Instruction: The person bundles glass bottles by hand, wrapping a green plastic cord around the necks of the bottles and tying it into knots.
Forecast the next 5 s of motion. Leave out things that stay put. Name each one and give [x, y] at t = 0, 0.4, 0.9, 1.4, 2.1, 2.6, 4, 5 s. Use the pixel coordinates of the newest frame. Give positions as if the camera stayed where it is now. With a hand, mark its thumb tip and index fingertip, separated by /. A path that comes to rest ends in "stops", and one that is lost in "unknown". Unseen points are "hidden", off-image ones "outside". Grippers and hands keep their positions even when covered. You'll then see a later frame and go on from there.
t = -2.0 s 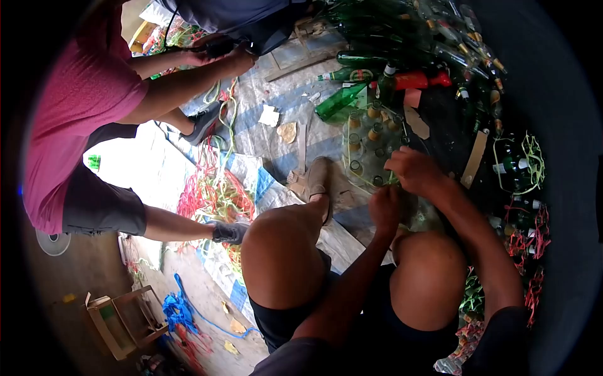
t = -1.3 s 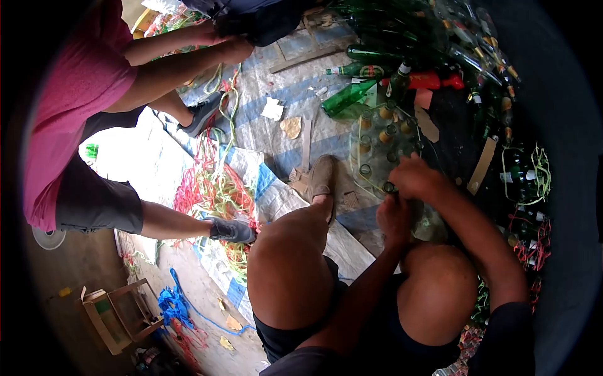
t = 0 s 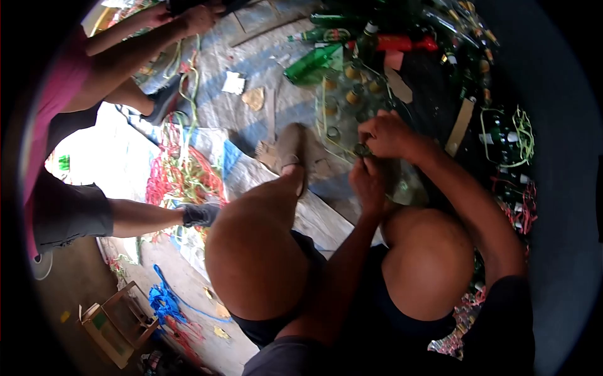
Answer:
light green plastic cord: [360, 155] [366, 153] [374, 144] [373, 144] [370, 143] stops
left hand: [366, 158]/[370, 164] [368, 155]/[375, 155] [370, 151]/[381, 154] [371, 150]/[381, 154] [371, 150]/[382, 153] [373, 148]/[383, 156] [376, 144]/[387, 148] [374, 154]/[381, 153]
right hand: [371, 143]/[368, 143] [368, 132]/[367, 128] [374, 121]/[374, 114] [377, 118]/[377, 112] [377, 122]/[363, 105] [370, 125]/[351, 108] [363, 124]/[347, 113] [369, 126]/[353, 109]

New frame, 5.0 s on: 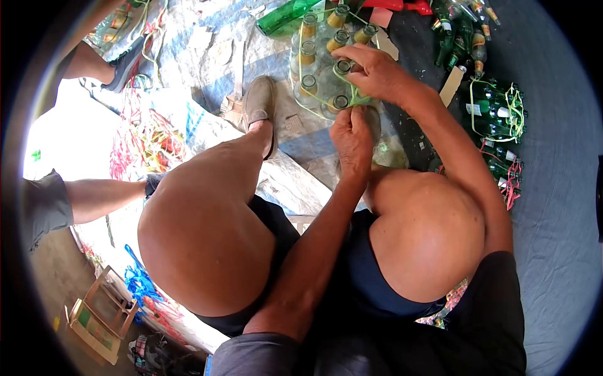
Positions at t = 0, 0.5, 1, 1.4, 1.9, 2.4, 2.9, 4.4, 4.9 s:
light green plastic cord: [351, 99] [354, 97] [357, 97] [362, 96] [355, 95] [351, 93] [348, 91] [328, 99] [323, 99]
left hand: [357, 108]/[365, 108] [351, 112]/[355, 112] [353, 114]/[350, 121] [352, 103]/[342, 107] [340, 86]/[332, 86] [330, 91]/[321, 90] [326, 94]/[323, 92] [321, 101]/[317, 102] [321, 93]/[320, 101]
right hand: [354, 76]/[336, 56] [367, 98]/[343, 60] [363, 100]/[347, 59] [364, 100]/[347, 63] [360, 98]/[347, 63] [358, 99]/[346, 63] [357, 97]/[348, 60] [335, 88]/[328, 87] [344, 92]/[325, 99]

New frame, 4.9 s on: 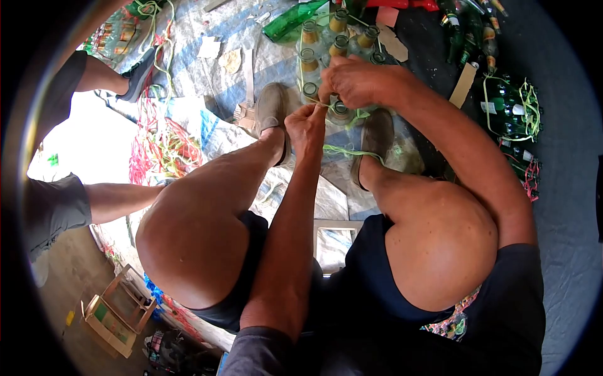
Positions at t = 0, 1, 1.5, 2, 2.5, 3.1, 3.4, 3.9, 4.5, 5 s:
light green plastic cord: [328, 105] [336, 99] [342, 94] [343, 91] [342, 90] [341, 91] [338, 91] [343, 96] [347, 95] [348, 97]
left hand: [326, 99]/[326, 107] [327, 98]/[328, 111] [330, 99]/[333, 106] [330, 101]/[336, 106] [330, 103]/[335, 104] [327, 105]/[330, 108] [321, 106]/[321, 109] [318, 103]/[314, 101] [314, 104]/[310, 102] [321, 84]/[316, 84]
right hand: [348, 97]/[329, 105] [353, 83]/[350, 78] [364, 77]/[358, 66] [362, 62]/[359, 59] [348, 62]/[354, 57] [351, 62]/[350, 64] [348, 59]/[347, 59] [373, 97]/[373, 89] stops

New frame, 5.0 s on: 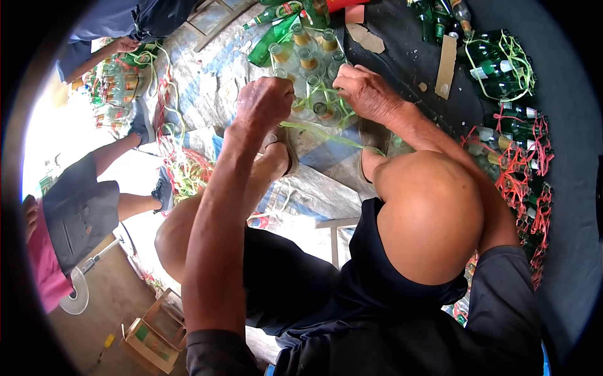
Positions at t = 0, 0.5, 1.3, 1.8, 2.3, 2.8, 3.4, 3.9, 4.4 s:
light green plastic cord: [317, 100] [312, 102] [315, 99] [316, 98] [322, 99] [327, 108] [318, 117] stops
bundle of clear glass bottles: [310, 76] [310, 76] [310, 76] [310, 79] [312, 85] [307, 92] [302, 89] stops
left hand: [290, 96]/[287, 96] [290, 89]/[287, 87] [281, 95]/[283, 100] [284, 101]/[287, 107] [314, 115]/[315, 115] [321, 121]/[321, 118] [318, 119]/[319, 117] [315, 113]/[317, 119] [313, 111]/[316, 118]
right hand: [342, 92]/[340, 88] [343, 91]/[339, 86] [346, 95]/[339, 79] [345, 93]/[347, 77] [353, 75]/[348, 64] [345, 61]/[322, 58] [323, 106]/[316, 112] [326, 107]/[318, 119] [320, 102]/[319, 105]

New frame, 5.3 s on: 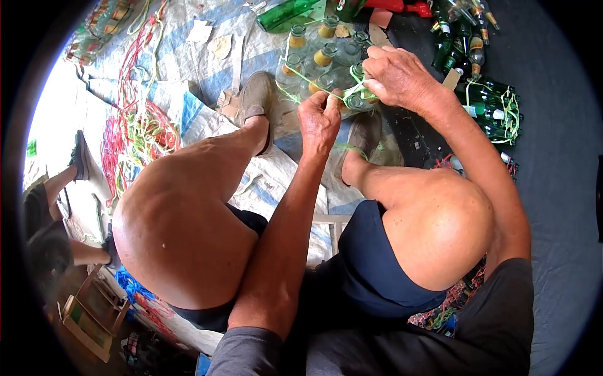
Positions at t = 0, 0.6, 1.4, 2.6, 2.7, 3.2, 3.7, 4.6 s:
light green plastic cord: [348, 92] [353, 89] [351, 86] [332, 99] stops
left hand: [339, 91]/[340, 103] [341, 93]/[344, 100] [342, 93]/[346, 96] [322, 99]/[317, 102] [321, 99]/[316, 101] [322, 98]/[315, 99] [318, 93]/[309, 92] [320, 69]/[315, 66]
right hand: [372, 80]/[375, 75] [381, 66]/[379, 61] [361, 56]/[364, 54] [338, 104]/[357, 73] [338, 103]/[358, 72] [341, 98]/[356, 74] [348, 97]/[357, 75] [343, 98]/[362, 75]

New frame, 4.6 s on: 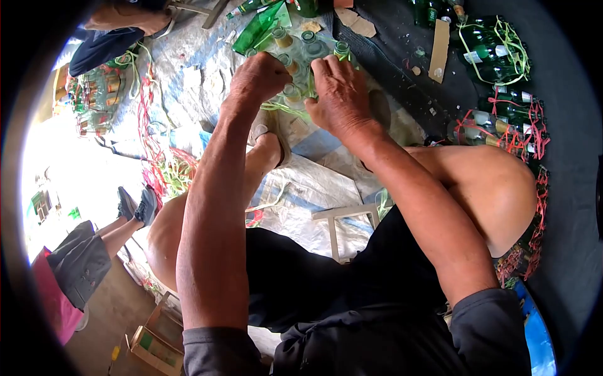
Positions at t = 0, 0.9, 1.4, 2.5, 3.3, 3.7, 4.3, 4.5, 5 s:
light green plastic cord: [303, 99] [304, 105] [307, 93] [279, 93] [282, 83] [284, 76] [286, 72] [285, 73] [283, 77]
left hand: [286, 77]/[281, 77] [274, 96]/[271, 96] [272, 100]/[272, 101] [278, 93]/[280, 96] [278, 87]/[283, 91] [279, 84]/[283, 90] [279, 84]/[285, 92] [279, 85]/[285, 91] [277, 91]/[282, 93]
right hand: [312, 96]/[316, 69] [313, 94]/[316, 66] [324, 67]/[327, 52] [296, 89]/[273, 92] [291, 69]/[286, 65] [296, 57]/[295, 50] [294, 41]/[294, 39] [285, 42]/[285, 40] [284, 45]/[283, 48]

